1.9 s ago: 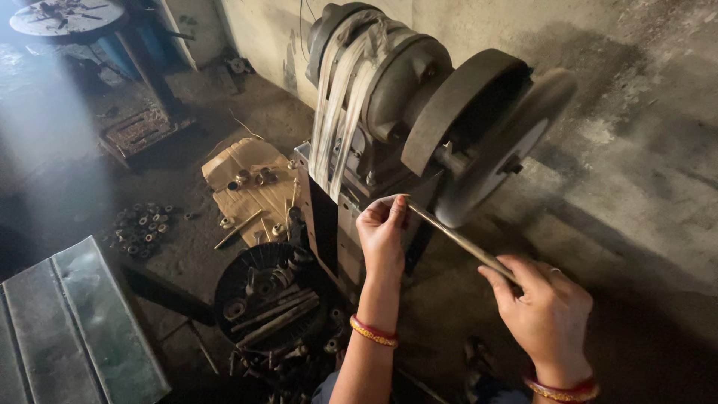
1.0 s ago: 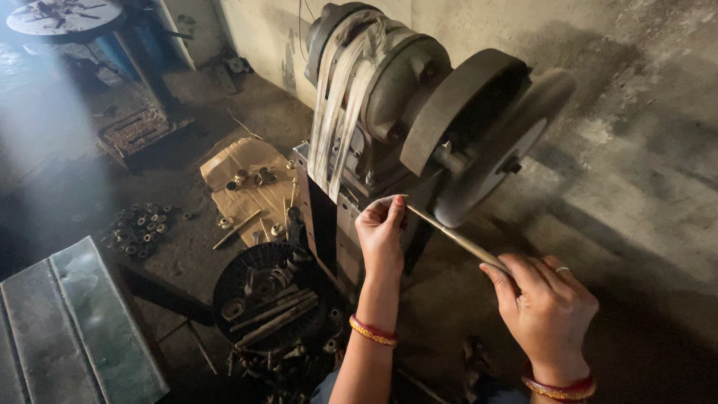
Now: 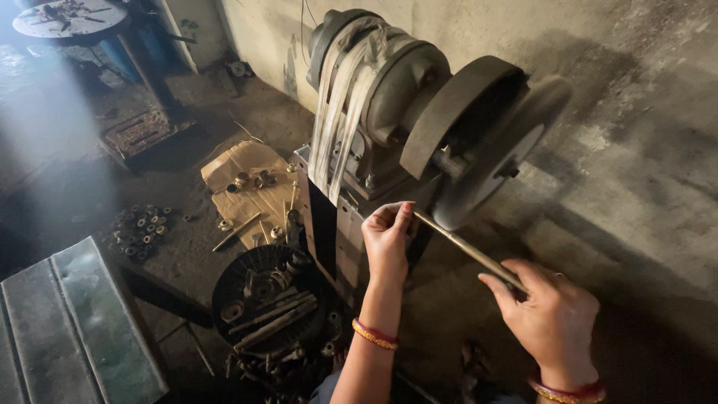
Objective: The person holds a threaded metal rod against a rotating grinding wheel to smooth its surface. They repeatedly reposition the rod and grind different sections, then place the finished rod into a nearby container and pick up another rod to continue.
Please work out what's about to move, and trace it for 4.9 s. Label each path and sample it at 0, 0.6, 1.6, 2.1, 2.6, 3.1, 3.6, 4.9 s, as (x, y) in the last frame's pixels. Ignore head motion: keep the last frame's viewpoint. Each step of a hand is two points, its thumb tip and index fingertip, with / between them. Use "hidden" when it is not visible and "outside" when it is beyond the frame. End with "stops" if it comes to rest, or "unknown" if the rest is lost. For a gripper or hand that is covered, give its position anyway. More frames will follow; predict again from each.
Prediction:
left hand: (408, 203)/(411, 205) (413, 206)/(417, 210) stops
right hand: (486, 274)/(508, 265) (501, 276)/(516, 274) (500, 276)/(507, 274) (495, 287)/(513, 271) (501, 284)/(515, 278) (501, 284)/(512, 281) (500, 286)/(509, 281) (499, 279)/(516, 277)

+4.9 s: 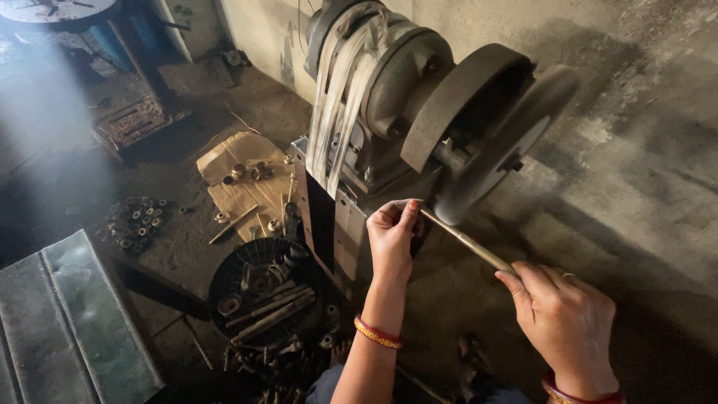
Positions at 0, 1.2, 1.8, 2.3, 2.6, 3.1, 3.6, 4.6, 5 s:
threaded metal rod: (475, 247) (475, 247) (474, 247) (475, 249) (474, 248) (474, 247) (476, 260) (490, 261) (484, 259)
left hand: (413, 200)/(420, 203) (412, 200)/(421, 202) (413, 199)/(420, 201) (413, 200)/(420, 202) (414, 200)/(421, 201) (413, 199)/(421, 202) (407, 221)/(413, 215) (489, 258)/(501, 259) (478, 251)/(490, 254)
right hand: (499, 274)/(515, 272) (502, 271)/(519, 268) (499, 273)/(513, 272) (501, 275)/(520, 271) (500, 274)/(517, 271) (500, 272)/(515, 271) (519, 283)/(536, 280) (531, 292)/(541, 289) (515, 286)/(527, 281)

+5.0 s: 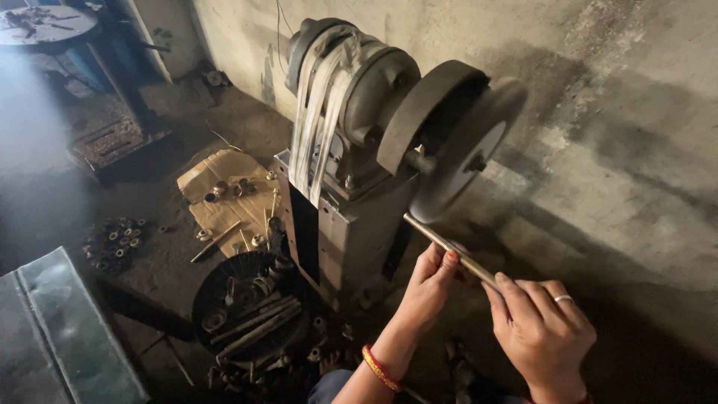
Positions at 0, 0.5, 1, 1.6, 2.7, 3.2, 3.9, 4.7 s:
right hand: (490, 280)/(500, 274) (483, 279)/(496, 275) (482, 277)/(498, 276) (481, 280)/(497, 279) (480, 282)/(497, 277) (475, 279)/(496, 282) (479, 281)/(494, 279) (494, 292)/(512, 292)

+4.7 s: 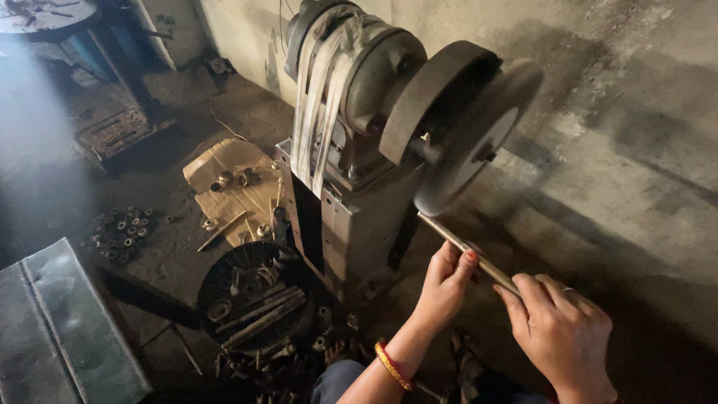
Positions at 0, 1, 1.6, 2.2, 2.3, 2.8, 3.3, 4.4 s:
right hand: (502, 287)/(521, 287) (505, 285)/(519, 287) (497, 287)/(514, 286) (498, 284)/(513, 293) (497, 284)/(512, 292) (495, 287)/(513, 290) (495, 290)/(509, 290) (483, 298)/(502, 272)

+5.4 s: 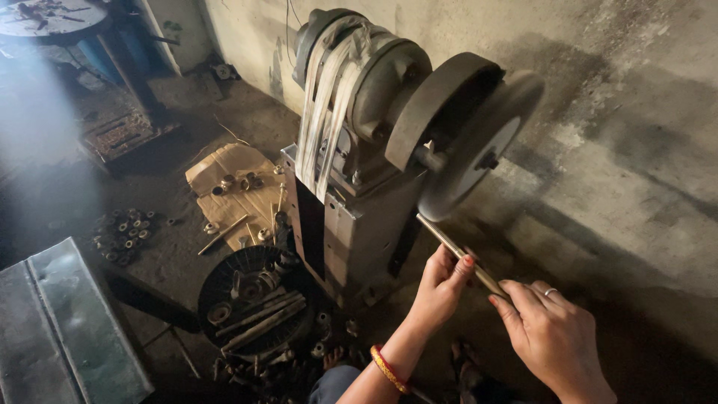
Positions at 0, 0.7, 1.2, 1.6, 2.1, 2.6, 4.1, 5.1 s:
threaded metal rod: (470, 264) (469, 265) (470, 265) (469, 263) (469, 263) (468, 263) (468, 263) (416, 316)
left hand: (471, 256)/(473, 255) (472, 257)/(471, 258) (471, 256)/(472, 255) (472, 255)/(473, 254) (472, 256)/(471, 257) (471, 256)/(470, 255) (471, 256)/(468, 257) (440, 297)/(427, 299)
right hand: (495, 298)/(506, 285) (496, 299)/(507, 288) (493, 301)/(509, 285) (496, 297)/(508, 291) (494, 296)/(507, 292) (496, 299)/(506, 291) (494, 297)/(504, 288) (408, 349)/(395, 339)

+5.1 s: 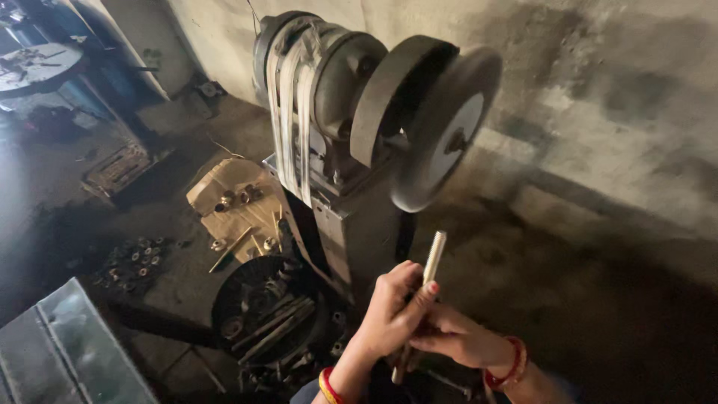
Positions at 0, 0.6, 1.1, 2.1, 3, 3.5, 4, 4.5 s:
threaded metal rod: (418, 306) (369, 283) (370, 276) (372, 272) (372, 272) (376, 269) (389, 266) (424, 290)
left hand: (436, 285)/(425, 289) (387, 243)/(386, 261) (387, 235)/(383, 252) (389, 234)/(387, 247) (388, 234)/(387, 251) (389, 232)/(387, 248) (394, 250)/(402, 260) (418, 297)/(435, 306)
right hand: (416, 339)/(402, 331) (368, 292)/(353, 280) (363, 287)/(350, 283) (367, 281)/(354, 281) (372, 285)/(359, 270) (370, 281)/(355, 272) (380, 281)/(375, 266) (430, 289)/(429, 269)

